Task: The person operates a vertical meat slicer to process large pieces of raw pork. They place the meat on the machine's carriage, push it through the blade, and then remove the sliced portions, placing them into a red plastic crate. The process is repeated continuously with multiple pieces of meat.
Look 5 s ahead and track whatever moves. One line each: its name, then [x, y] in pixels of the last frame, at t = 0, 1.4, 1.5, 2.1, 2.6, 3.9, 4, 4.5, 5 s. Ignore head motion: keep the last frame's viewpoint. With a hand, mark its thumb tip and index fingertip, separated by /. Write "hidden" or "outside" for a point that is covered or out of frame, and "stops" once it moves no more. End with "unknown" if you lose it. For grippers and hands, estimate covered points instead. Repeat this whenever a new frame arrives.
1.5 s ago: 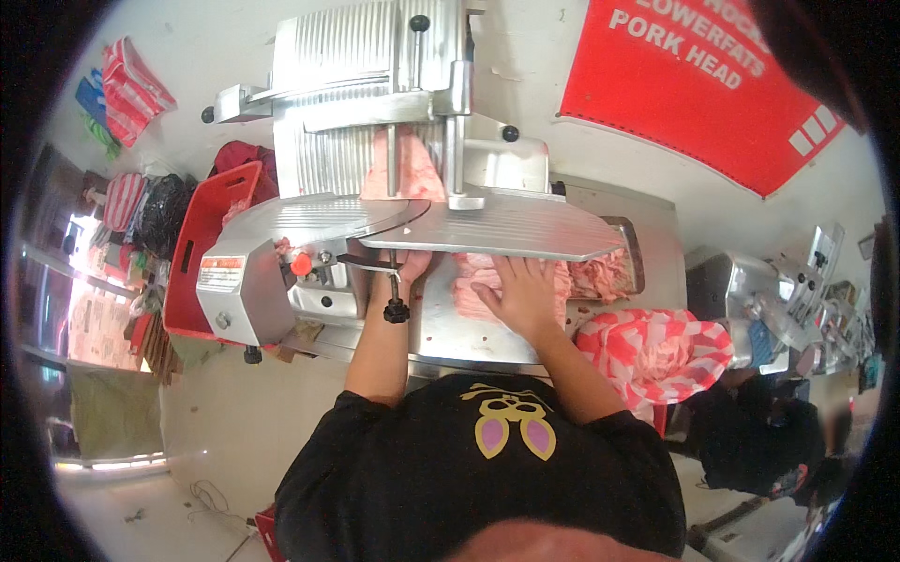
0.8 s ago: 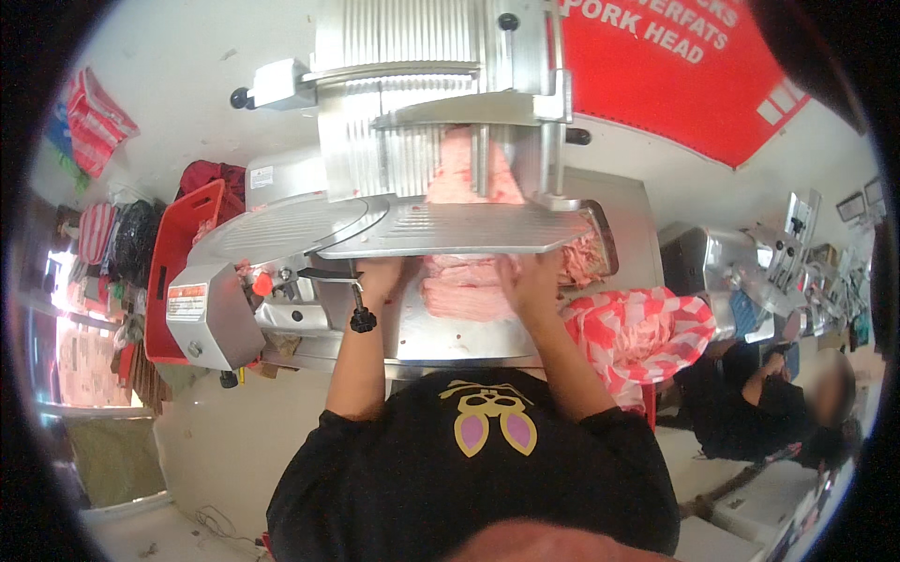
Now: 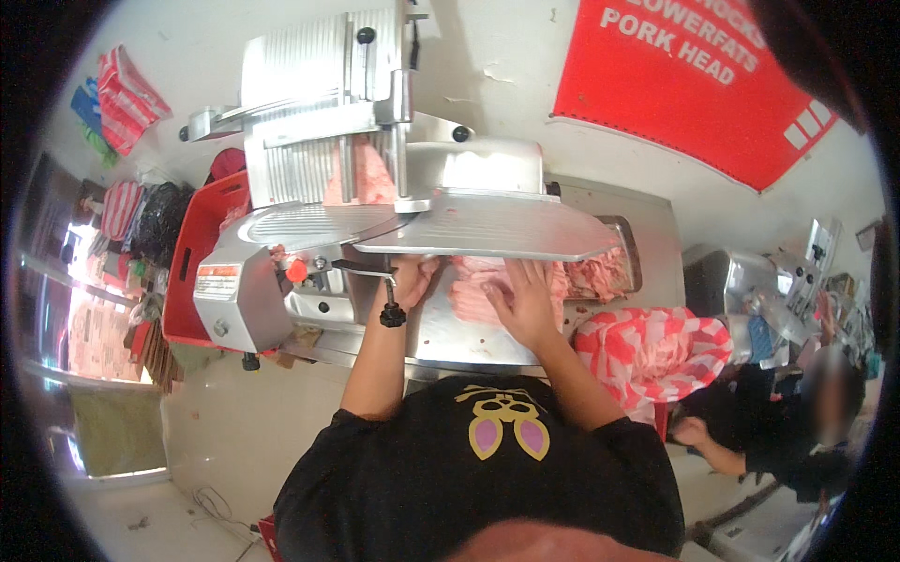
bunch of thin pork slices: [426, 264] [490, 270] [492, 272] [502, 279] stops
bunch of thin pork slices: hidden hidden hidden hidden [430, 261] [457, 247] [454, 245] [454, 231] [453, 218]
left hand: [421, 237]/[428, 228] [475, 250]/[476, 250] [478, 250]/[475, 251] [390, 205]/[403, 197] [424, 230]/[431, 226] [424, 213]/[432, 207] [425, 210]/[434, 203] [433, 200]/[439, 193] [437, 206]/[444, 200]
right hand: [486, 288]/[501, 249] [500, 270]/[506, 259] [506, 266]/[515, 259] [527, 306]/[541, 278] [529, 303]/[543, 276] [547, 300]/[553, 276] [550, 298]/[556, 274] [557, 290]/[567, 264] [562, 286]/[567, 263]

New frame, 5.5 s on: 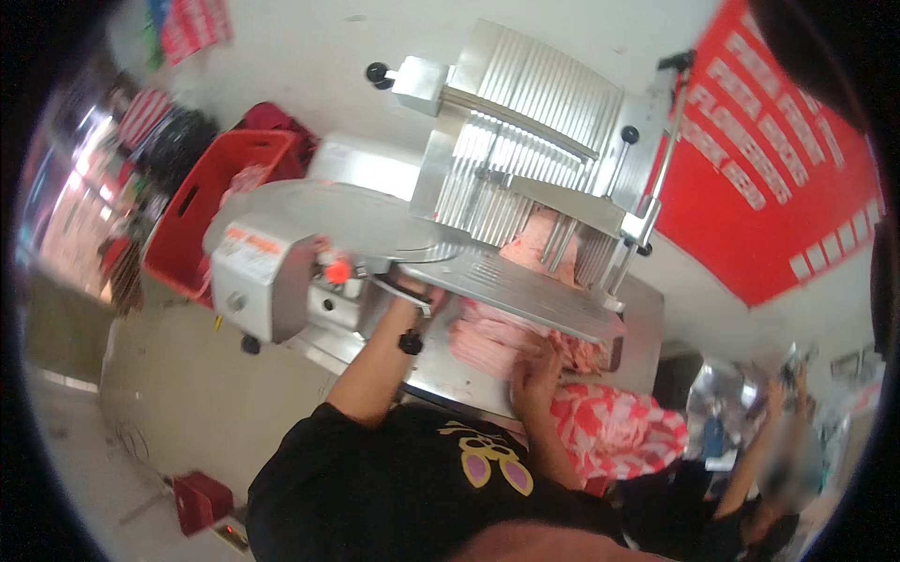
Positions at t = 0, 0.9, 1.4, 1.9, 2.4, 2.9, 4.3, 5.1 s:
bunch of thin pork slices: [437, 295] hidden hidden hidden [437, 291] hidden [542, 334] [542, 334]
left hand: [436, 240]/[443, 237] [442, 255]/[442, 249] [426, 240]/[439, 239] [433, 241]/[445, 240] [429, 251]/[439, 236] [432, 247]/[443, 239] [433, 216]/[447, 214] [409, 221]/[423, 212]

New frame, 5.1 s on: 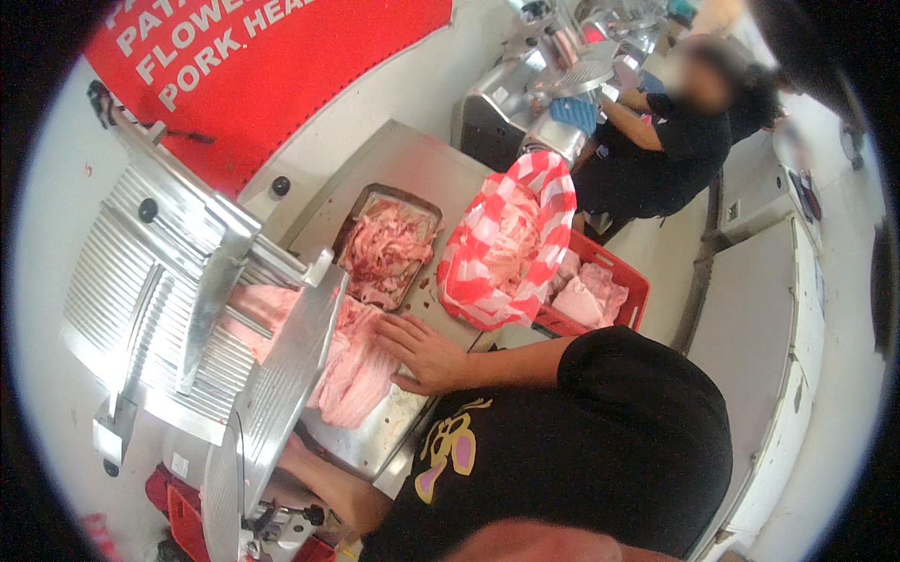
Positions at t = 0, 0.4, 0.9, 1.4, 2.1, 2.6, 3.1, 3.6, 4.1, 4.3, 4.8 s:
bunch of thin pork slices: hidden hidden [273, 416] [253, 406] [254, 390] [241, 391] [242, 384] [250, 395] [248, 387] [245, 391] [260, 400]
left hand: [234, 430]/[229, 406] [237, 429]/[231, 407] [235, 406]/[230, 389] [231, 399]/[226, 386] [229, 382]/[235, 373] [222, 387]/[222, 371] [222, 380]/[228, 367] [223, 387]/[240, 397] [222, 386]/[231, 374] [223, 382]/[234, 370] [226, 391]/[246, 402]

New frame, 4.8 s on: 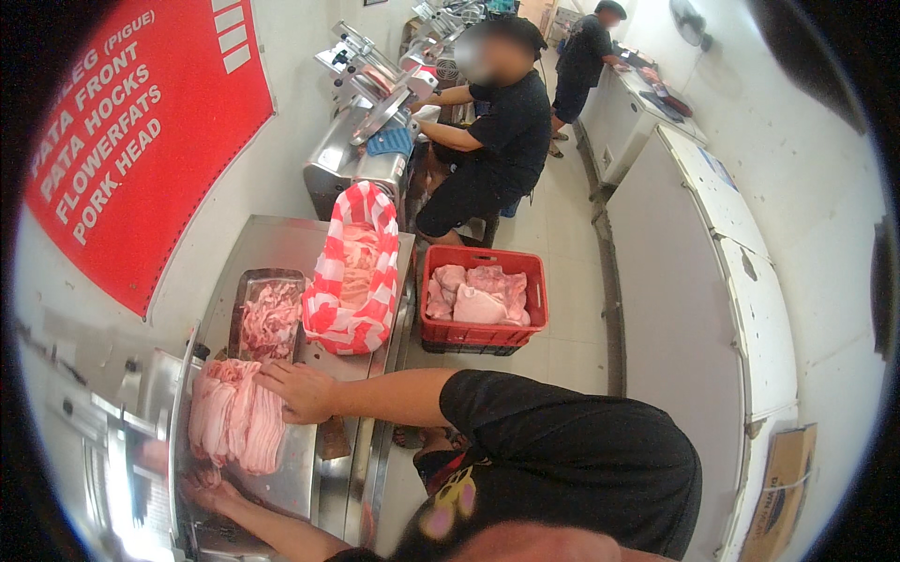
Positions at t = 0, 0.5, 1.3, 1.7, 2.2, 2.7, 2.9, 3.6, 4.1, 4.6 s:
left hand: [176, 475]/[194, 481] [182, 479]/[182, 465] [184, 472]/[186, 462] [185, 477]/[185, 464] [177, 478]/[184, 460] [179, 475]/[183, 466] [180, 476]/[183, 467] [177, 476]/[183, 460] [178, 476]/[186, 474] [179, 472]/[179, 455]

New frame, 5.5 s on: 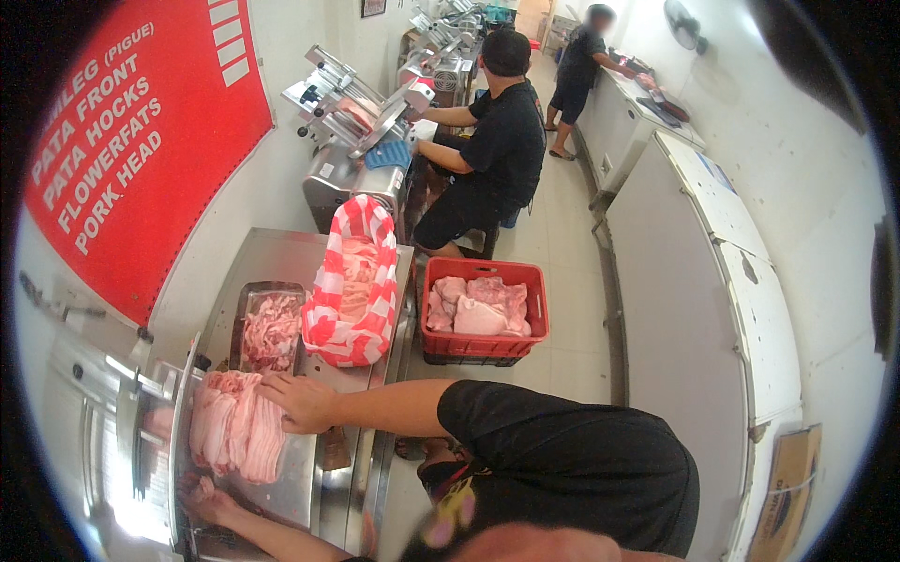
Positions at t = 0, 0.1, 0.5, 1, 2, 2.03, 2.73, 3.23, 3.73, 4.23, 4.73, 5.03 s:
bunch of thin pork slices: [201, 488] [201, 484] [205, 481] [202, 486] [206, 488] [207, 487] [234, 463] [266, 436] [258, 437] stops
left hand: [183, 488]/[181, 477] [183, 480]/[180, 471] [181, 480]/[182, 467] [187, 485]/[181, 474] [185, 482]/[187, 480] [183, 482]/[189, 481] [206, 489]/[204, 479] [291, 437]/[261, 429] [199, 517]/[195, 508] [204, 508]/[204, 497] [200, 512]/[196, 495] unknown
right hand: [288, 422]/[260, 385] [289, 420]/[261, 383] [288, 422]/[261, 384] [288, 423]/[260, 386] [287, 425]/[258, 388] [287, 425]/[259, 388] [299, 409]/[269, 377] [291, 412]/[265, 378] [295, 480]/[249, 468] [267, 475]/[226, 457] [274, 472]/[233, 457] [273, 471]/[238, 456]

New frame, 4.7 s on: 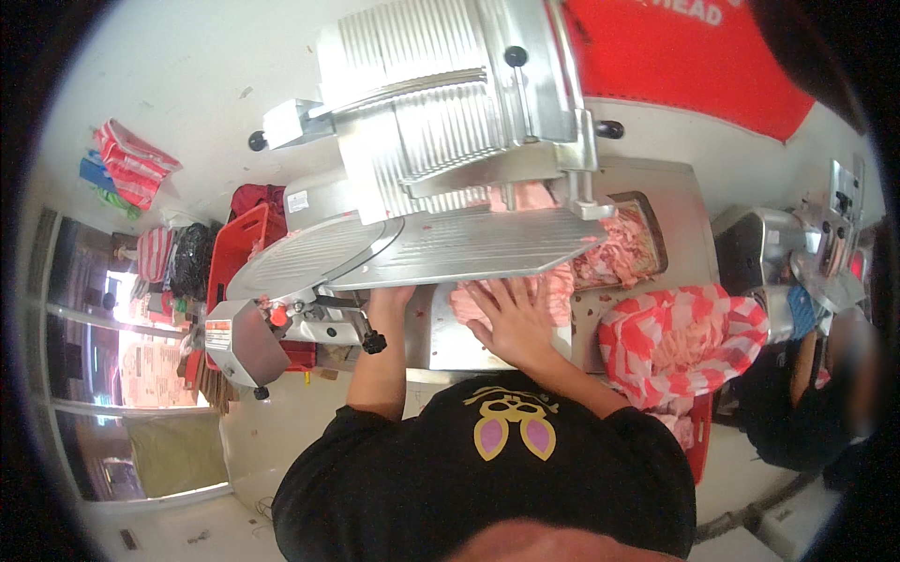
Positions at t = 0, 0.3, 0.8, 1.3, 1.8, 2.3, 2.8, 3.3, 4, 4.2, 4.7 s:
right hand: [472, 324]/[469, 279] [472, 323]/[473, 282] [479, 325]/[478, 282] [484, 319]/[480, 275] [484, 316]/[481, 271] [485, 314]/[480, 270] [486, 315]/[484, 272] [488, 320]/[486, 276] [481, 323]/[481, 280] [481, 324]/[481, 280] [508, 317]/[532, 273]

